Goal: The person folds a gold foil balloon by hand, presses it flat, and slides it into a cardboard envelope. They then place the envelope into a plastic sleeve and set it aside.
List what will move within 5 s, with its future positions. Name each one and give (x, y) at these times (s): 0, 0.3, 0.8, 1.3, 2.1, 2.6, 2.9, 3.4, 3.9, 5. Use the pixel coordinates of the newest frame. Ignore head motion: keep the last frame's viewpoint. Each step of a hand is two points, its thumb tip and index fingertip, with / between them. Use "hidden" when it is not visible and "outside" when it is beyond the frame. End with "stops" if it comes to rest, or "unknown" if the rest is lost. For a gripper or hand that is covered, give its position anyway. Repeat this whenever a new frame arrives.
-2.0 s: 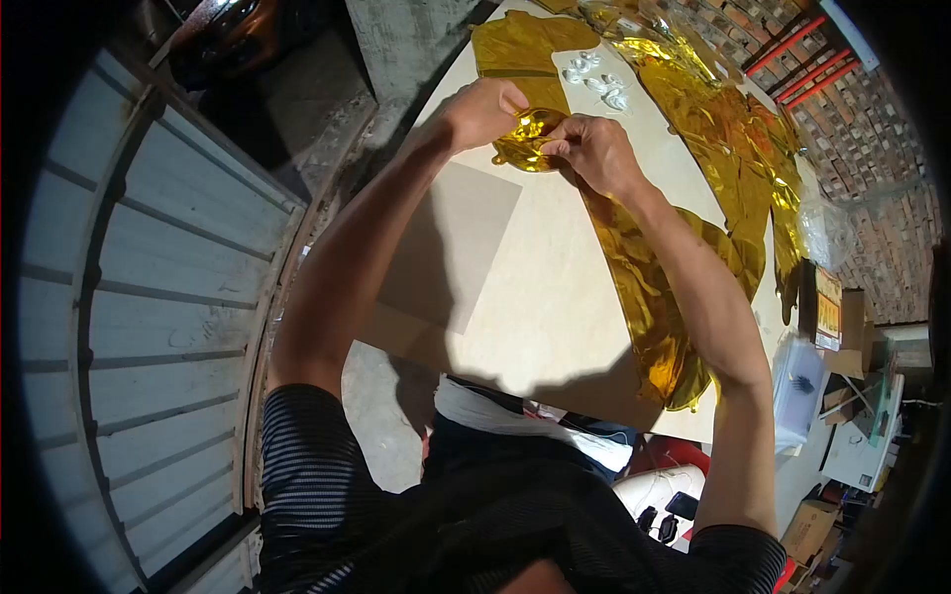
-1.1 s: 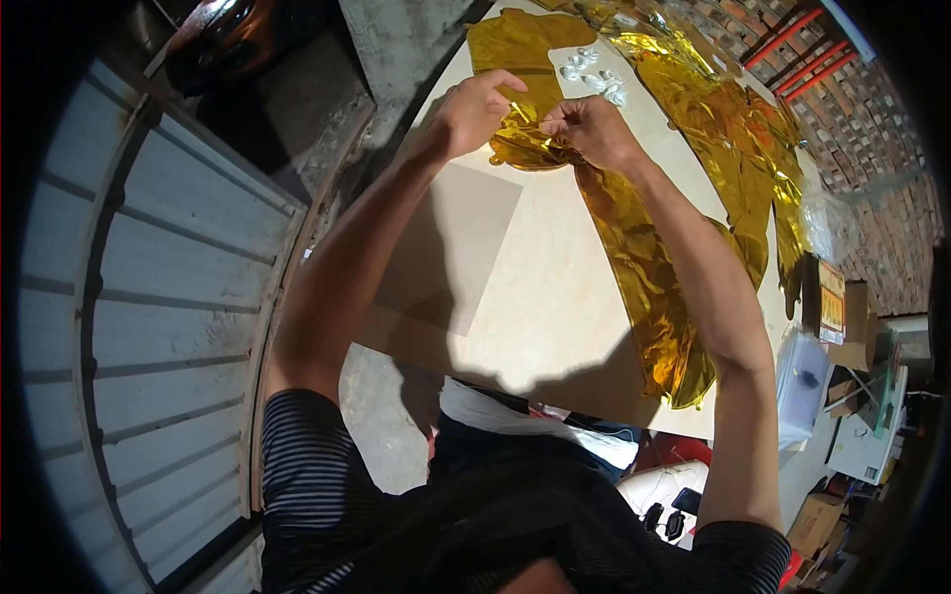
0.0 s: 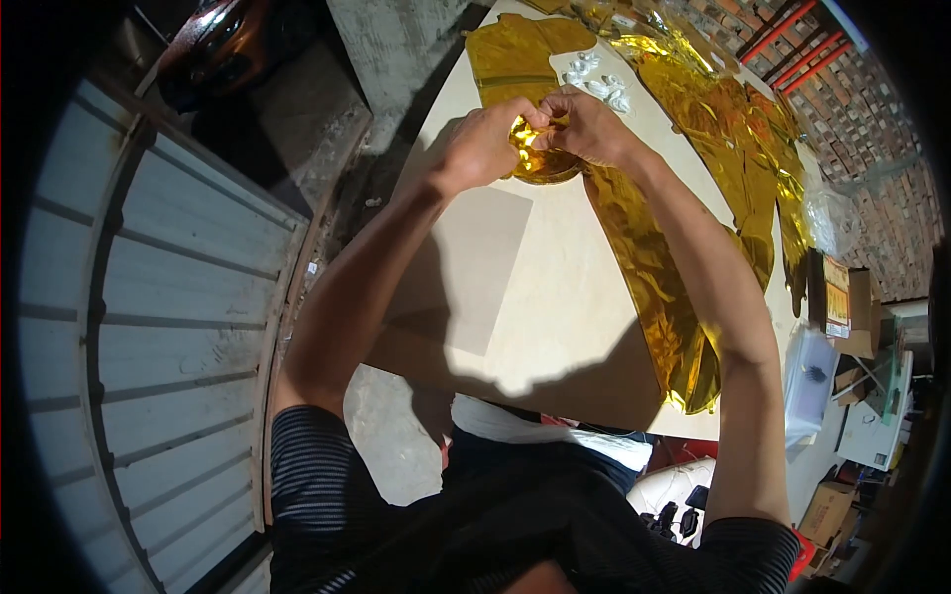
gold foil letter balloon: (526, 95) (527, 91) (534, 94) (553, 7) (761, 102) (804, 212) (754, 268) (698, 290) stops
left hand: (510, 145)/(529, 120) (514, 133)/(512, 96) (503, 136)/(496, 83) (535, 85)/(527, 64) (682, 63)/(698, 109) (790, 117)/(792, 119) (760, 148)/(747, 118) (704, 179)/(686, 169) (704, 191)/(708, 177) (676, 162)/(675, 144)
right hand: (532, 145)/(539, 122) (524, 128)/(524, 101) (543, 68)/(546, 69) outside (801, 84)/(795, 68) (901, 257)/(903, 242) (754, 372)/(754, 353) (677, 401)/(683, 376) (678, 416)/(688, 386) (668, 435)/(688, 388)

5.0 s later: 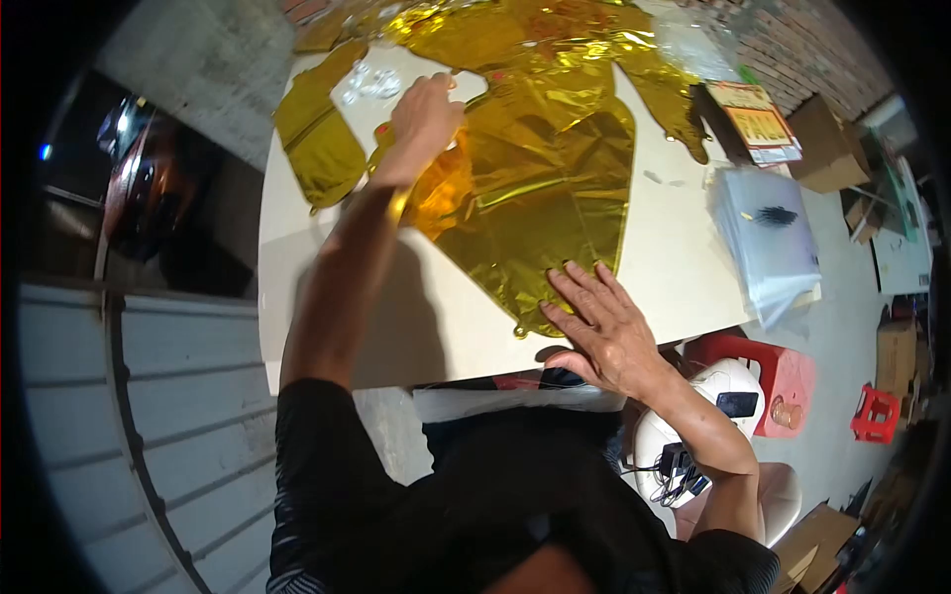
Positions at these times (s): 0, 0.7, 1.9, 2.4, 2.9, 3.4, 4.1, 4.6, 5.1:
gold foil letter balloon: (669, 101) (662, 86) (673, 107) (671, 106) (677, 53) (690, 41) (713, 4) (641, 123) (576, 141)
left hand: (455, 101)/(447, 86) (493, 105)/(493, 103) (642, 90)/(650, 86) (633, 88)/(643, 86) (644, 88)/(643, 83) (650, 101)/(637, 86) outside/(616, 23) (619, 52)/(598, 53) (486, 37)/(470, 34)
right hand: (549, 365)/(551, 305) (660, 118)/(659, 119) (677, 94)/(680, 92) (680, 85)/(684, 83) (714, 25)/(710, 24) (707, 15)/(702, 9) outside (636, 240)/(595, 194) (669, 284)/(669, 281)

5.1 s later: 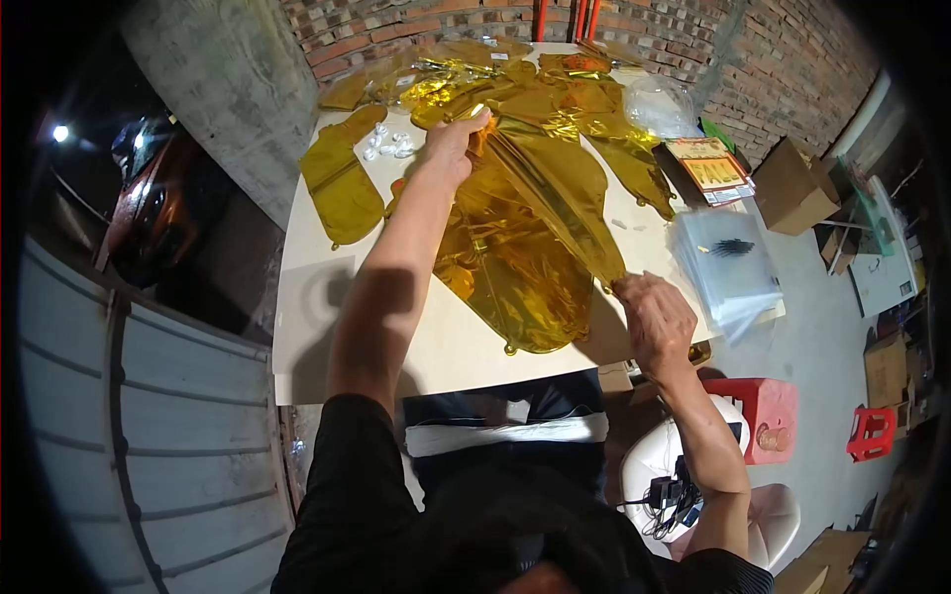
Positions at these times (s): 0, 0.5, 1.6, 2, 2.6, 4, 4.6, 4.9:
gold foil letter balloon: (553, 193) (556, 217) (594, 217) (525, 238) (522, 259) (522, 260) (521, 246) (525, 266)
left hand: (487, 111)/(474, 108) (508, 105)/(497, 109) (524, 97)/(507, 101) (472, 118)/(469, 119) (478, 159)/(467, 161) (477, 163)/(476, 154) (480, 166)/(465, 143) (503, 233)/(495, 193)
right hand: (630, 296)/(628, 291) (626, 321)/(623, 312) (674, 289)/(669, 295) (588, 328)/(579, 319) (553, 352)/(544, 341) (547, 356)/(539, 344) (539, 372)/(541, 346) (537, 373)/(540, 348)

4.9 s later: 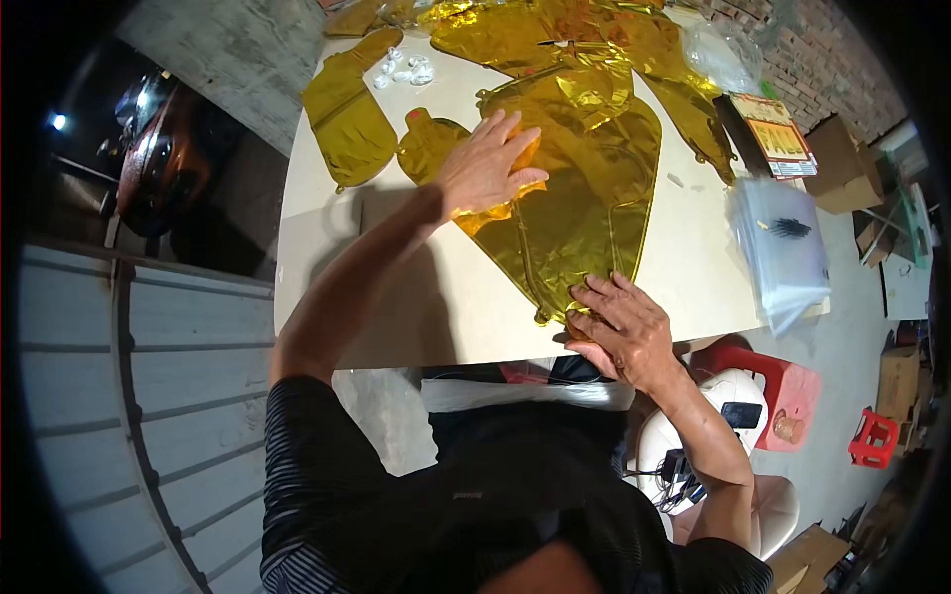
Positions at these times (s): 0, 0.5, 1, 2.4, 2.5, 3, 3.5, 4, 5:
gold foil letter A balloon: (468, 200) (468, 200) (461, 184) (539, 207) (538, 208) (534, 208) (537, 223) (546, 217) (541, 215)
left hand: (541, 176)/(532, 128) (543, 178)/(534, 129) (540, 164)/(523, 119) (500, 112)/(494, 75) (474, 157)/(471, 117) (523, 212)/(509, 154) (530, 214)/(533, 162) (529, 221)/(541, 173) (520, 202)/(528, 162)
right hand: (571, 348)/(577, 321) (568, 180)/(563, 154) (554, 178)/(552, 157) (556, 181)/(558, 166) (556, 183)/(558, 167) (565, 184)/(567, 170) (565, 180)/(564, 167) (567, 165)/(559, 149) (556, 305)/(531, 262)

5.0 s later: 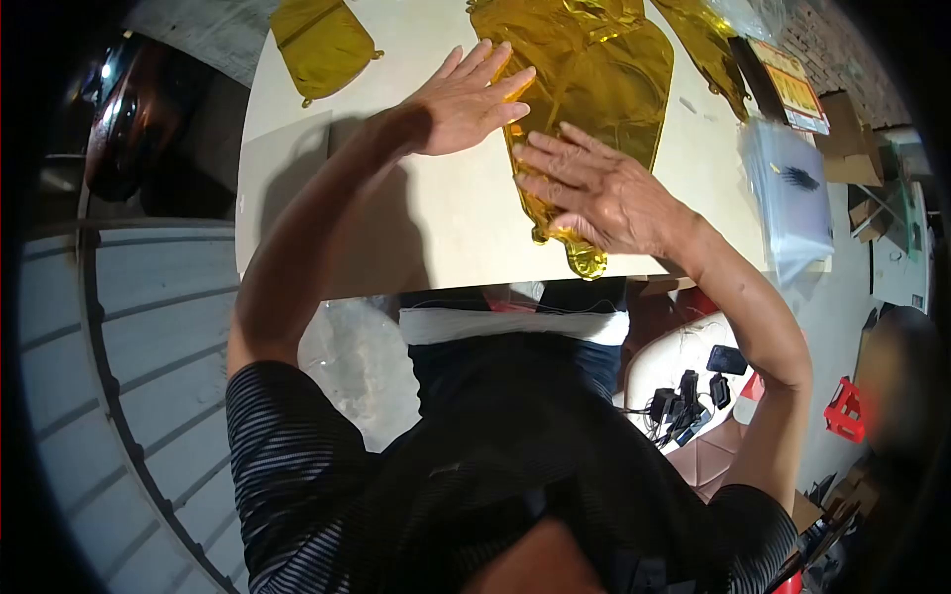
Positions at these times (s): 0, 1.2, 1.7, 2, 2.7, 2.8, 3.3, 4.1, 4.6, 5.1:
gold foil letter balloon: (632, 89) (632, 89) (626, 97) (621, 89) (635, 88) (635, 87) (594, 80) (548, 64) (537, 60) (532, 59)
left hand: (514, 109)/(525, 68) (553, 105)/(553, 52) (557, 99)/(555, 48) (555, 100)/(554, 49) (556, 99)/(554, 49) (557, 100)/(552, 47) (555, 97)/(539, 49) (547, 97)/(554, 55) (549, 97)/(552, 53) (521, 70)/(518, 62)
right hand: (555, 223)/(528, 173) (553, 215)/(542, 166) (626, 7)/(640, 29) outside (661, 49)/(677, 52) (655, 46)/(668, 50) (551, 13)/outside (616, 122)/(591, 82) (571, 92)/(562, 47) (567, 96)/(563, 50)

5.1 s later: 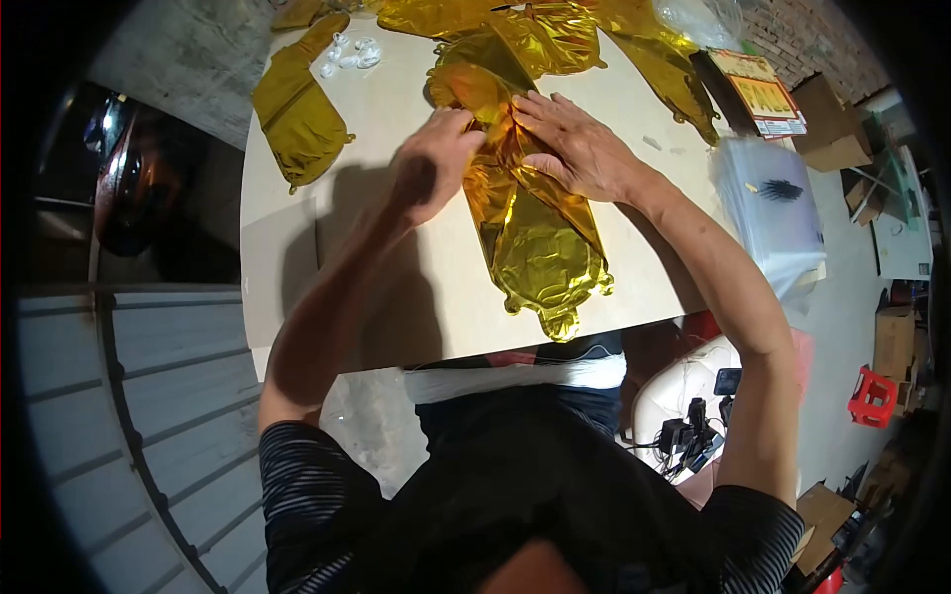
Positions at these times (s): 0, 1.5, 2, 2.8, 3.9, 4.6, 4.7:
gold foil letter balloon: (498, 119) (522, 149) stops
left hand: (479, 143)/(477, 132) (514, 191)/(531, 140) (517, 189)/(530, 132) (520, 194)/(527, 140) unknown
right hand: (528, 159)/(519, 111) (623, 258)/(604, 213) (608, 306)/(577, 228) (537, 131)/(533, 77) (504, 97)/(503, 60) (564, 225)/(547, 155) (576, 244)/(557, 171)

